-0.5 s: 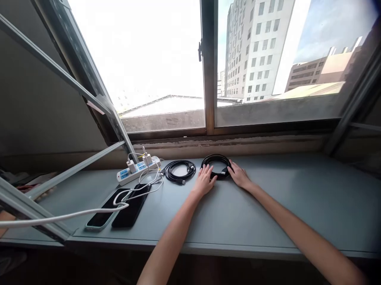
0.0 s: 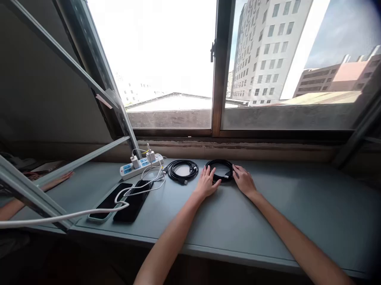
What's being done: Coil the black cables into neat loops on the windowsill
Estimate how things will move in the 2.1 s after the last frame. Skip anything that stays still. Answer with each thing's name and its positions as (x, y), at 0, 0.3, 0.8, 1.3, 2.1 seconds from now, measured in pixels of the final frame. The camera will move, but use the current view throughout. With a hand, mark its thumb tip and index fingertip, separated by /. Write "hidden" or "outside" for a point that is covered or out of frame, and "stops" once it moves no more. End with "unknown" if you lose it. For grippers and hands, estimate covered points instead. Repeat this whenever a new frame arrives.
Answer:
left hand: (220, 181)/(215, 169) (222, 181)/(217, 170) (221, 180)/(219, 175) (220, 179)/(219, 178) (215, 172)/(216, 170)
right hand: (234, 171)/(231, 165) (230, 173)/(230, 167) (225, 179)/(226, 174) (233, 169)/(231, 168) (234, 170)/(231, 169)

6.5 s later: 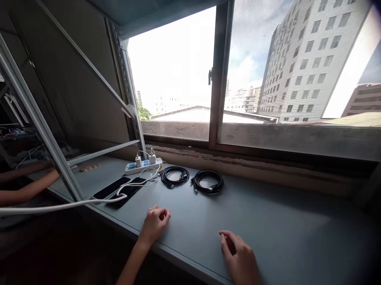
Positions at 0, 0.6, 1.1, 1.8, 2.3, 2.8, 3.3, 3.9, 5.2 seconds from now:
short black HDMI cable: (175, 176) (175, 176) (174, 173) (170, 166) (175, 171) (175, 171) (179, 179) (186, 192) (185, 195)
left hand: (170, 209)/(164, 222) (170, 208)/(165, 217) (182, 181)/(180, 178) (167, 163)/(169, 161) (188, 183)/(183, 175) (186, 172)/(184, 172) unknown
right hand: (223, 237)/(219, 236) (190, 208)/(189, 212) (195, 194)/(195, 198) (195, 194)/(195, 196) (195, 194)/(195, 196) (195, 197)/(194, 197) (198, 182)/(190, 187) (209, 178)/(193, 180) (191, 183)/(190, 191)

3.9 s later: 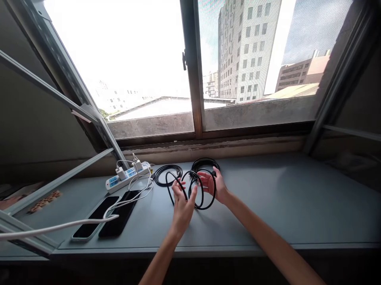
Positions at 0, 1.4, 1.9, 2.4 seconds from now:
right hand: (210, 168)/(196, 175) (197, 178)/(198, 186) stops

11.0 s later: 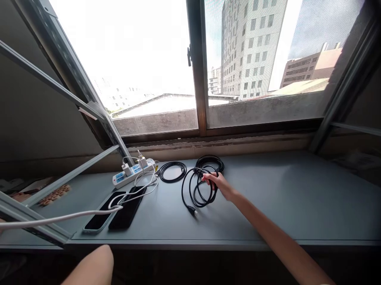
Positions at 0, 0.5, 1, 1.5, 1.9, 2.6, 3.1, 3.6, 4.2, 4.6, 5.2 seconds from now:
short black HDMI cable: (199, 188) (200, 188) (199, 187) (191, 171) (190, 146) (202, 145) (191, 146) (189, 147) (193, 142) (197, 143) (198, 136)
right hand: (204, 174)/(202, 182) (204, 174)/(204, 184) (201, 175)/(205, 180) (185, 167)/(201, 174) (201, 137)/(200, 151) (232, 117)/(224, 127) (193, 144)/(193, 146) (203, 143)/(199, 145) (203, 150)/(206, 157) (225, 126)/(227, 134) (236, 116)/(231, 123)

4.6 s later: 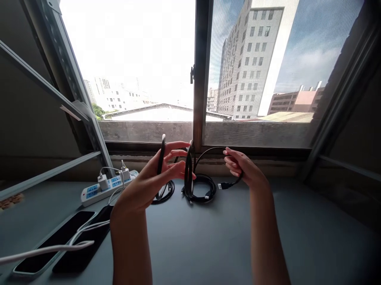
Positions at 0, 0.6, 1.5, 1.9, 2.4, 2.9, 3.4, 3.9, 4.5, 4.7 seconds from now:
short black HDMI cable: (192, 166) (194, 159) (188, 162) (179, 159) (188, 161) (186, 183) (204, 183) (203, 179) (187, 163) (186, 163)
left hand: (185, 163)/(190, 146) (170, 145)/(168, 137) (162, 135)/(180, 156) (166, 136)/(181, 170) (165, 135)/(181, 172) (189, 151)/(188, 185) (196, 161)/(189, 162) (193, 164)/(201, 152) (176, 146)/(165, 167) (170, 146)/(159, 167)
right hand: (224, 149)/(225, 157) (238, 142)/(231, 147) (219, 149)/(222, 149) (201, 154)/(198, 146) (201, 150)/(205, 160) (182, 185)/(185, 151) (198, 169)/(200, 150) (201, 176)/(195, 163) (198, 158)/(196, 160) (197, 157)/(198, 164)

